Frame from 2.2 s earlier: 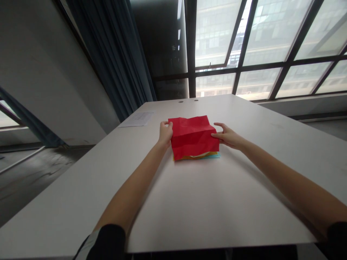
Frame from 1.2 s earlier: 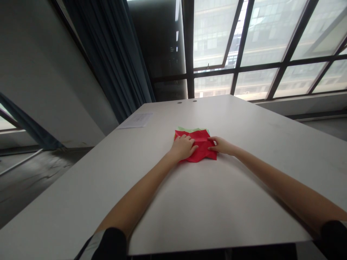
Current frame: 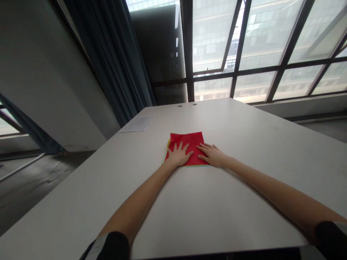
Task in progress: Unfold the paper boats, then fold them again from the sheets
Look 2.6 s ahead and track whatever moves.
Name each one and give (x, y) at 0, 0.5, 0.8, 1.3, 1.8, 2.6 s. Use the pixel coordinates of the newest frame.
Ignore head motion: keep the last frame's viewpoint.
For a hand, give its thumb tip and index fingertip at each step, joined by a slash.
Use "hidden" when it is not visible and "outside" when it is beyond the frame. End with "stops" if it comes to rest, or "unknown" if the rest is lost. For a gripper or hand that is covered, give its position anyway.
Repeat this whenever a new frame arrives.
red paper sheet: (189, 147) (157, 148) (140, 149) (139, 148) (136, 148) (136, 148)
stack of colored paper sheets: (190, 165) (161, 163) (145, 162) (144, 163) (140, 162) (140, 162)
right hand: (198, 156)/(196, 146) (200, 157)/(197, 148) (200, 157)/(198, 149) (203, 152)/(199, 146) (218, 147)/(215, 139) (220, 148)/(217, 140)

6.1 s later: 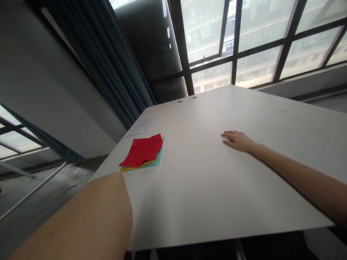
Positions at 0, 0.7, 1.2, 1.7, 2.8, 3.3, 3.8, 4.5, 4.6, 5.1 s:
red paper sheet: (143, 150) (143, 150) (143, 150) (143, 150) (138, 151) (135, 149) (185, 139) (202, 140) stops
right hand: (223, 141)/(221, 136) (222, 141)/(220, 136) (218, 138)/(216, 130) (219, 138)/(217, 132) (219, 138)/(216, 133) (219, 138)/(217, 133) (220, 135)/(215, 133) (217, 141)/(213, 139) (219, 140)/(215, 138) (219, 137)/(218, 131)

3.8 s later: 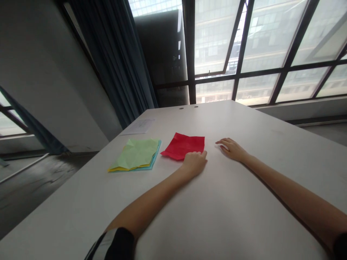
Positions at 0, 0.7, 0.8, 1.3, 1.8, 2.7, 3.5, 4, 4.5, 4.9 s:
red paper sheet: (184, 146) (201, 150) (203, 149) (203, 150) (203, 151) (205, 157) (205, 157) (203, 157) stops
left hand: (206, 159)/(204, 155) (188, 150)/(190, 145) (187, 152)/(188, 146) (187, 153)/(184, 144) (186, 151)/(186, 149) (185, 151)/(188, 150) (199, 156)/(199, 156) (201, 158)/(198, 150) (196, 159)/(192, 148) unknown
right hand: (221, 147)/(215, 144) (217, 152)/(213, 150) (219, 152)/(214, 149) (219, 149)/(218, 142) (218, 150)/(217, 143) (223, 148)/(219, 149) (213, 151)/(209, 151) (206, 158)/(202, 151) (210, 158)/(207, 148) (210, 159)/(208, 148)

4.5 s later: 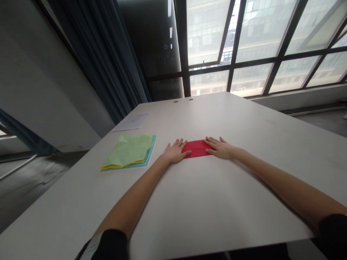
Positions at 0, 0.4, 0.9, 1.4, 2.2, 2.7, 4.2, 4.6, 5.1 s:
red paper sheet: (197, 149) (197, 148) (197, 149) (195, 148) (201, 147) (199, 144) (199, 142) (201, 149) (202, 150)
right hand: (205, 151)/(202, 140) (206, 151)/(204, 140) (210, 156)/(204, 140) (207, 147)/(205, 146) (218, 135)/(215, 132) (214, 144)/(210, 141) (216, 138)/(213, 136) (219, 140)/(213, 141) (218, 142)/(212, 145)

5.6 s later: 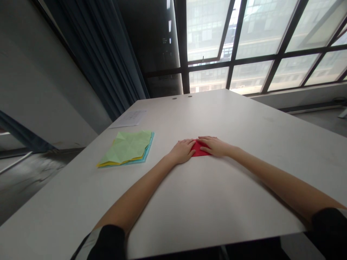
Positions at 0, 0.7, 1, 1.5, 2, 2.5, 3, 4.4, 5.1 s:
red paper sheet: (199, 147) (198, 148) (198, 148) (197, 148) (196, 149) (200, 146) (196, 147) (194, 139) (197, 147)
left hand: (196, 150)/(196, 143) (189, 154)/(185, 139) unknown
right hand: (201, 148)/(196, 141) (206, 147)/(203, 138) (209, 157)/(202, 137) (210, 148)/(206, 145) (207, 132)/(207, 134) (216, 128)/(216, 129) (216, 139)/(213, 136) (217, 137)/(214, 137) (219, 137)/(213, 138)

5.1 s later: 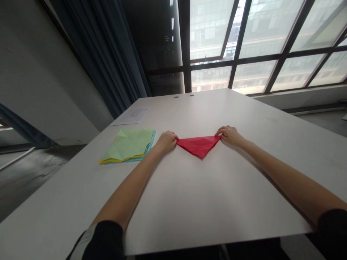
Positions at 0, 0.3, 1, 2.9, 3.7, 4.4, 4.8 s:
left hand: (176, 140)/(180, 141) (195, 145)/(194, 140) (196, 149)/(186, 138) unknown
right hand: (222, 135)/(216, 137) (207, 142)/(203, 140) (205, 149)/(204, 137) (208, 131)/(208, 134) (210, 141)/(204, 140) (212, 140)/(209, 138) (214, 138)/(212, 130)

